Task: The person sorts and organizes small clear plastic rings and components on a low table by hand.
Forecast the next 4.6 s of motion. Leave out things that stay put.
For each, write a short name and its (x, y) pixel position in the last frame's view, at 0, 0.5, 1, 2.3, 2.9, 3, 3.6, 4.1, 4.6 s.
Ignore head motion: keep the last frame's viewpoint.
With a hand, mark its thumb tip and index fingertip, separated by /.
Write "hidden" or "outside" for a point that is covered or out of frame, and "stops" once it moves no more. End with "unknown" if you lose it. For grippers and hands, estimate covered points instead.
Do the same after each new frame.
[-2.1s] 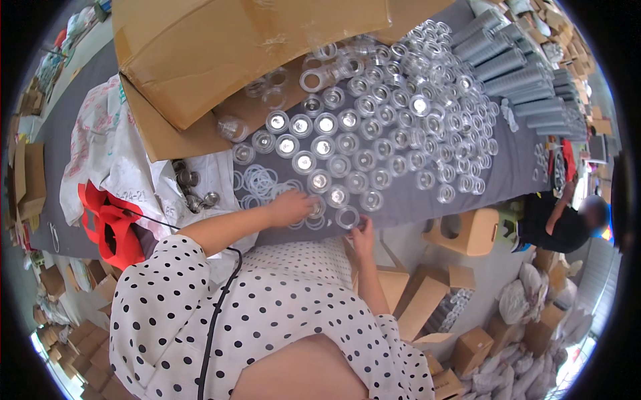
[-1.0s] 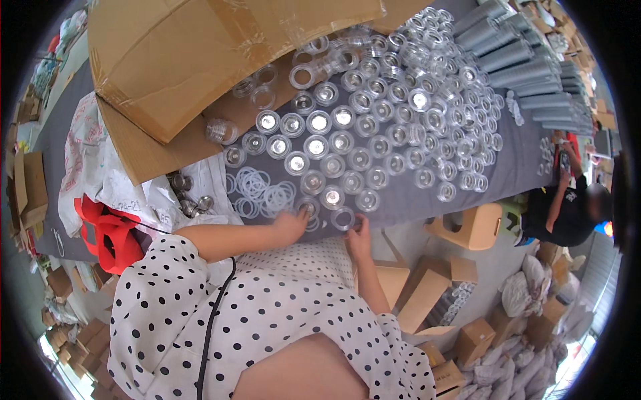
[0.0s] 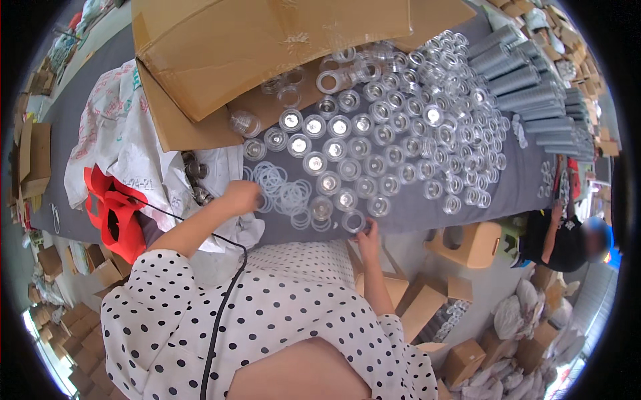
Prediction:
clear plastic lid: (248, 125) (248, 125) (248, 125) (250, 126) (281, 164) stops
clear plastic lid: (239, 121) (239, 121) (239, 121) (237, 121) (269, 165) (268, 163) (270, 197) hidden hidden
left hand: (255, 203)/(255, 199) (336, 235)/(341, 228) (332, 239)/(342, 227) (255, 135)/(248, 111) (276, 175)/(277, 151) (272, 170)/(269, 150) (267, 205)/(271, 196) (233, 183)/(233, 177) (270, 213)/(281, 205)

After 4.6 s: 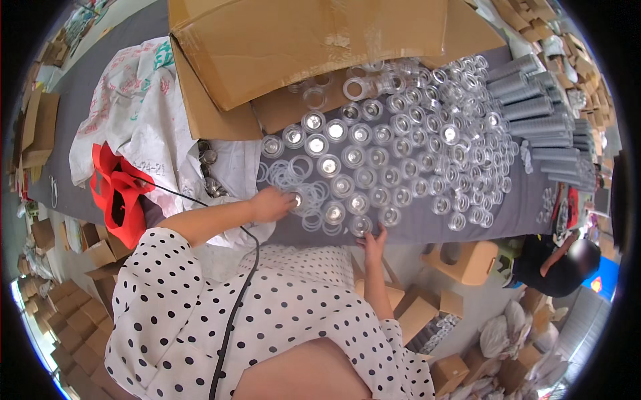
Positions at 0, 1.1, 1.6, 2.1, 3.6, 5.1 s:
round metal insert: (295, 200) (285, 211) stops
round metal insert: hidden hidden hidden hidden (306, 145) (306, 165)
left hand: (281, 212)/(293, 205) (269, 226)/(282, 216) (262, 201)/(266, 195) (226, 191)/(229, 185) (312, 150)/(307, 146) (291, 180)/(300, 170)

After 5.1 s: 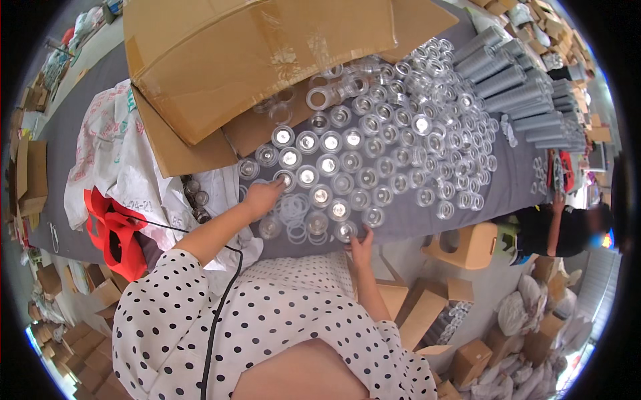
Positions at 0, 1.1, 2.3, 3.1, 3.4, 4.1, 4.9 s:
red fabric bag: (114, 233) (114, 233) (114, 233) (114, 233) (109, 245) (109, 241) (217, 221)
round metal insert: hidden hidden (245, 167) (180, 179) hidden hidden hidden
left hand: (272, 197)/(280, 187) (215, 208)/(207, 193) (248, 180)/(243, 177) (192, 194)/(190, 196) (138, 246)/(110, 249) (76, 257)/(75, 252) (138, 221)/(130, 219)
right hand: (351, 236)/(364, 226) (353, 235)/(366, 225) (354, 238)/(367, 232) (370, 237)/(382, 228) (390, 235)/(398, 221) (375, 239)/(389, 229) (416, 221)/(426, 208)

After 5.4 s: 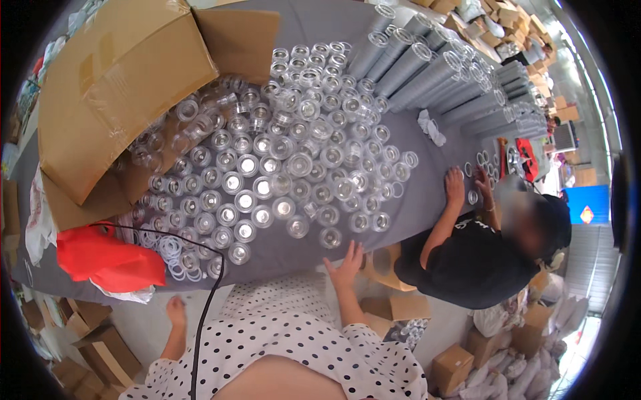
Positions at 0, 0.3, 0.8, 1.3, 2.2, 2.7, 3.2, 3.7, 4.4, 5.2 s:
bunch of clear lids with metal centers: (306, 186) (311, 186) (317, 186) (320, 186) (357, 164) (345, 160) (355, 166) (352, 160) (348, 156) (323, 154)
left hand: (179, 298)/(181, 304) (275, 255)/(269, 224) (279, 247)/(279, 205) (287, 243)/(283, 202) (339, 214)/(332, 179) (285, 144)/(264, 121) (317, 169)/(307, 152) (335, 150)/(318, 134) (250, 147)/(227, 141) (236, 159)/(215, 151)
right hand: (327, 259)/(354, 240) (329, 253)/(356, 231) (328, 251)/(355, 226) (333, 253)/(362, 227) (365, 218)/(393, 198) (365, 223)/(388, 208) (369, 226)/(392, 213) (392, 213)/(408, 212) (393, 211)/(408, 210) (395, 209)/(409, 206)

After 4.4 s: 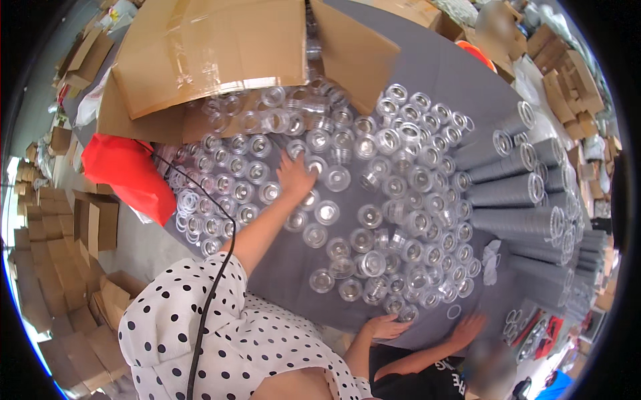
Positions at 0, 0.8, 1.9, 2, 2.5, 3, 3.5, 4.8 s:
bunch of clear lids with metal centers: (401, 235) (381, 219) (364, 218) (364, 220) (355, 224) (361, 239) (350, 232) (350, 232)
left hand: (315, 169)/(298, 150) (295, 173)/(281, 152) (275, 167)/(267, 146) (254, 179)/(239, 159) (254, 281)/(241, 241) (251, 262)/(236, 227) (233, 228)/(216, 216) (308, 307)/(317, 285)
right hand: (398, 313)/(413, 321) (402, 312)/(416, 319) (403, 313)/(417, 320) (403, 315)/(416, 322) (402, 311)/(415, 318) (447, 326)/(435, 312) (401, 301)/(400, 290) (313, 305)/(327, 293)

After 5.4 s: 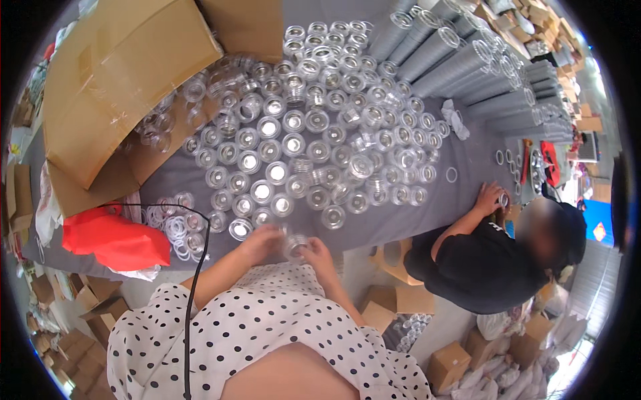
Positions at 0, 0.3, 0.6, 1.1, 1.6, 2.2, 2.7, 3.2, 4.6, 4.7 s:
clear plastic lid: (295, 247) (305, 224) (300, 222) (303, 220) (302, 220) hidden hidden hidden hidden hidden
round metal insert: (280, 231) (273, 224) (296, 227) (303, 220) (301, 220) hidden hidden hidden hidden hidden
left hand: (280, 235)/(283, 231) (272, 235)/(271, 229) (286, 241)/(293, 233) (290, 239)/(301, 222) (289, 243)/(298, 222) (258, 243)/(236, 209) (222, 223)/(193, 206) (201, 205)/(177, 196) (220, 203)/(196, 188) (220, 199)/(194, 186)
right hand: (302, 249)/(301, 242) (296, 246)/(302, 230) (305, 252)/(307, 237) (311, 250)/(315, 237) (316, 241)/(321, 225) (300, 244)/(304, 225) unknown

